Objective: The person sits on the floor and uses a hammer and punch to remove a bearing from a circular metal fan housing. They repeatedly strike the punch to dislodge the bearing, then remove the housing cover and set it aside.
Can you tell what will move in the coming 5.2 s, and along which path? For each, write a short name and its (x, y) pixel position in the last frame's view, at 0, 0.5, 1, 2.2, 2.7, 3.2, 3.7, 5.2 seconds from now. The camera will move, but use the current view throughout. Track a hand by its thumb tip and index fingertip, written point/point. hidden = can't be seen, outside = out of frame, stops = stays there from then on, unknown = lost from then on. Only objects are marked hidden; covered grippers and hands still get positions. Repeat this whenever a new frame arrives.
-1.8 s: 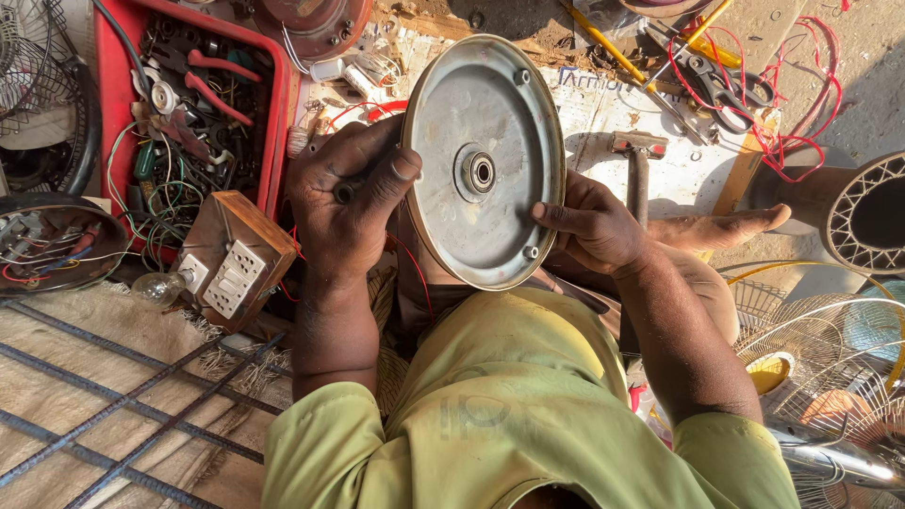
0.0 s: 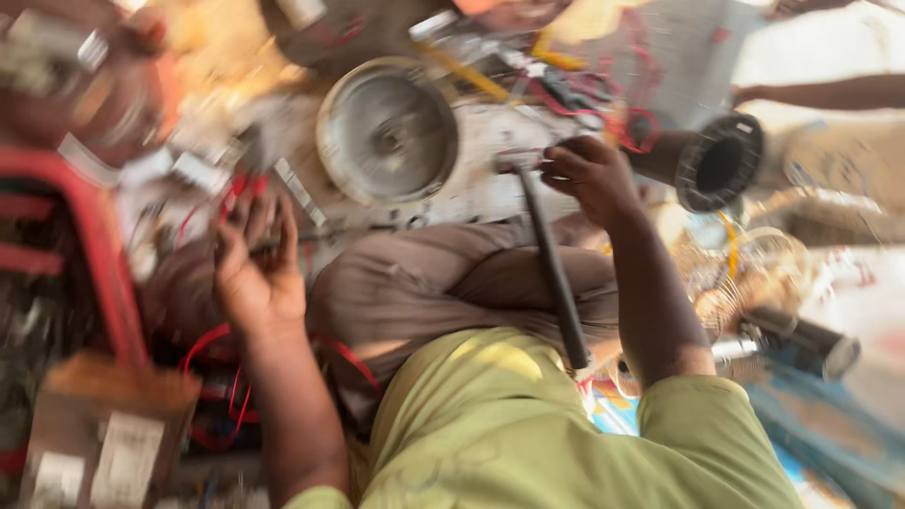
hammer with dark handle: (549, 257) (549, 257) (549, 257) (552, 243) (556, 238) (540, 240) (537, 252) (536, 236)
silver tubular punch: (290, 242) (356, 240) (331, 254) (362, 120) (407, 140) (406, 153) (419, 145) (314, 205)
left hand: (215, 233)/(233, 210) (309, 229)/(333, 230) (266, 251)/(294, 247) (385, 121)/(383, 122) (418, 139)/(414, 131) (407, 147)/(410, 137) (430, 131)/(417, 114) (199, 374)/(215, 351)

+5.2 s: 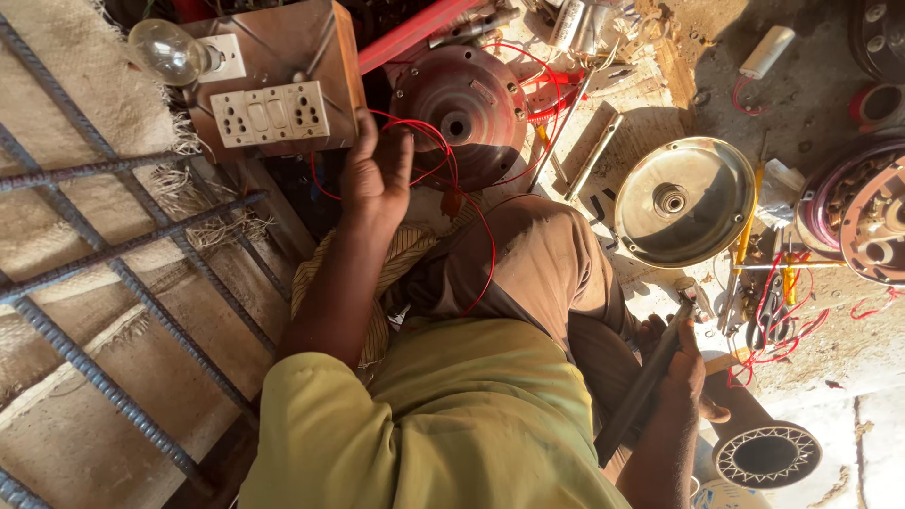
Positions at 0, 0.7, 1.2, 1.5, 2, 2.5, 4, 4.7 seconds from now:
hammer with dark handle: (648, 375) (637, 370) (637, 370) (638, 367) (645, 368) (654, 361) (639, 378) (630, 392)
wooden switchboard box with bulb: (271, 85) (269, 84) (261, 113) (262, 116) (245, 112) (389, 29) (336, 34) (336, 34)
left hand: (363, 115)/(380, 115) (327, 108)/(339, 107) (305, 164)/(332, 145) (318, 169)/(337, 150) (282, 171)/(318, 149) (486, 29)/(489, 19) (447, 109)/(424, 81) outside
right hand: (690, 320)/(672, 317) (678, 319)/(660, 319) (677, 323)/(660, 321) (678, 322)/(662, 321) (687, 321)/(669, 317) (695, 314)/(674, 309) (686, 328)/(670, 325) (676, 343)/(657, 340)

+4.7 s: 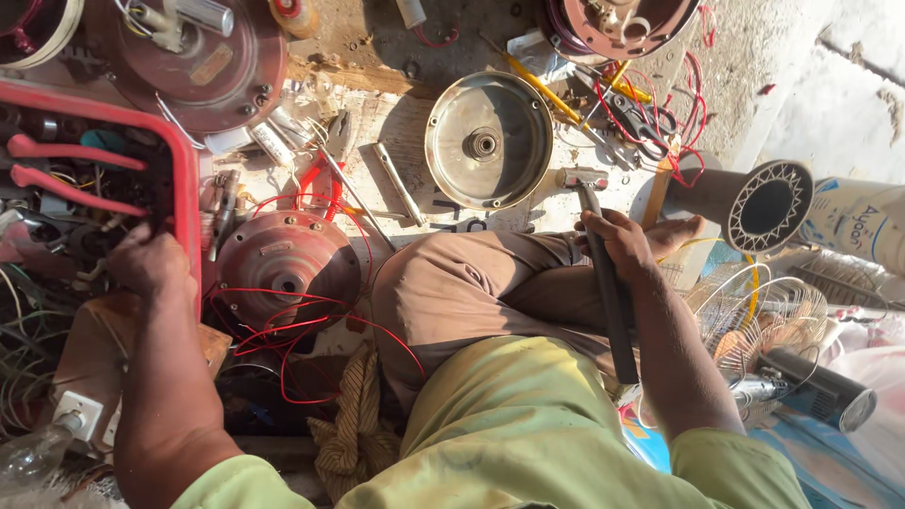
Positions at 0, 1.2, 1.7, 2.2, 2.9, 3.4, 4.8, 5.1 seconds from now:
hammer with dark handle: (607, 277) (591, 254) (588, 252) (591, 258) (593, 250) stops
dark steel shaft with holes: hidden (277, 191) (269, 186) (265, 197) (119, 228) (110, 240) (151, 245) (151, 245)
stepped steel shaft punch: hidden hidden hidden hidden (216, 196) (216, 196) (236, 182) (233, 172)
left hand: (170, 219)/(168, 207) (292, 186)/(269, 180) (287, 179)/(265, 174) (269, 182)/(258, 185) (93, 247)/(91, 240) (116, 248)/(115, 245) (252, 182)/(246, 176) (242, 168)/(233, 160)
right hand: (588, 213)/(581, 222) (572, 191)/(571, 196) (570, 191)/(568, 196) (570, 193)/(568, 197) (576, 188)/(574, 193) (577, 183)/(574, 187) (579, 180)/(575, 178) (576, 183)/(572, 180)

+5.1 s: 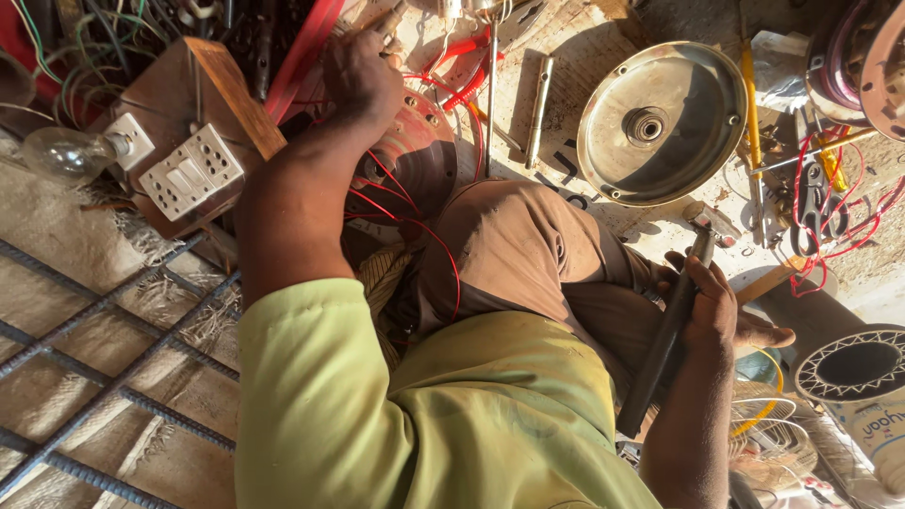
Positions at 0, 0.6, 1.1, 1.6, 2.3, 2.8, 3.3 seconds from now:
round metal fan housing cover: (660, 124) (660, 124) (660, 124) (660, 124) (635, 138) (641, 141) (650, 145)
hammer with dark handle: (670, 325) (656, 328) (653, 322) (690, 330) stops
stepped steel shaft punch: (371, 31) (414, 70) (460, 104) (616, 219) (649, 157) (647, 152) (655, 152)
left hand: (386, 35)/(382, 21) (356, 67)/(364, 21) (418, 102)/(438, 57) (591, 183)/(608, 161) (576, 155)/(553, 126) (579, 167)/(582, 135) (573, 168)/(576, 142)
right hand: (694, 257)/(687, 249) (679, 259)/(671, 256) (675, 257)/(664, 260) (632, 289)/(650, 242) (669, 163)/(660, 163) (646, 152)/(641, 158) (657, 149)/(653, 154)

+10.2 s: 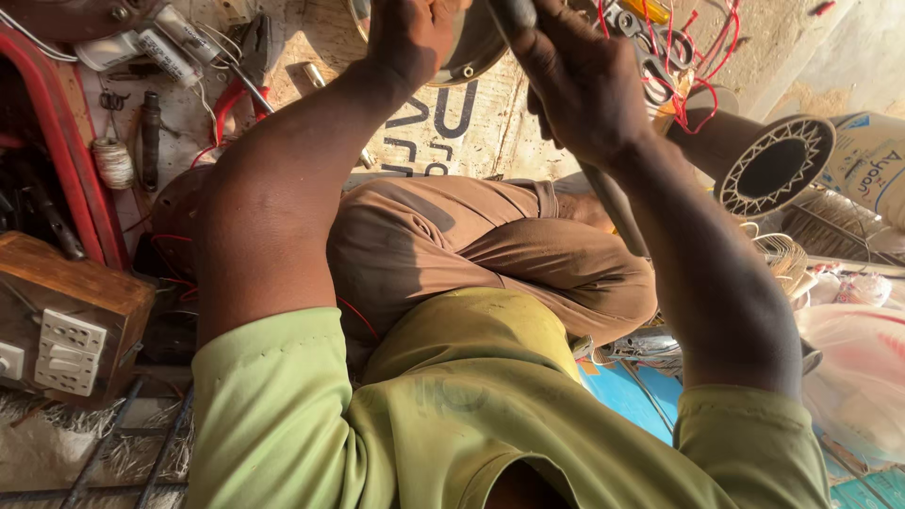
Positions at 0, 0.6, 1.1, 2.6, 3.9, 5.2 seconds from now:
hammer with dark handle: (568, 113) (578, 76) (561, 52) (652, 83) (433, 124) (530, 85)
stepped steel shaft punch: hidden (455, 14) (446, 20) (435, 43) hidden (454, 28)
left hand: outside/(451, 9) (455, 15)/(459, 10) (447, 16)/(450, 9) (437, 50)/(442, 38) (406, 85)/(402, 78) (448, 37)/(459, 28)
right hand: (528, 68)/(526, 20) (562, 69)/(550, 8) (558, 75)/(543, 9) (603, 145)/(572, 78) (445, 138)/(439, 129) (517, 118)/(508, 116)

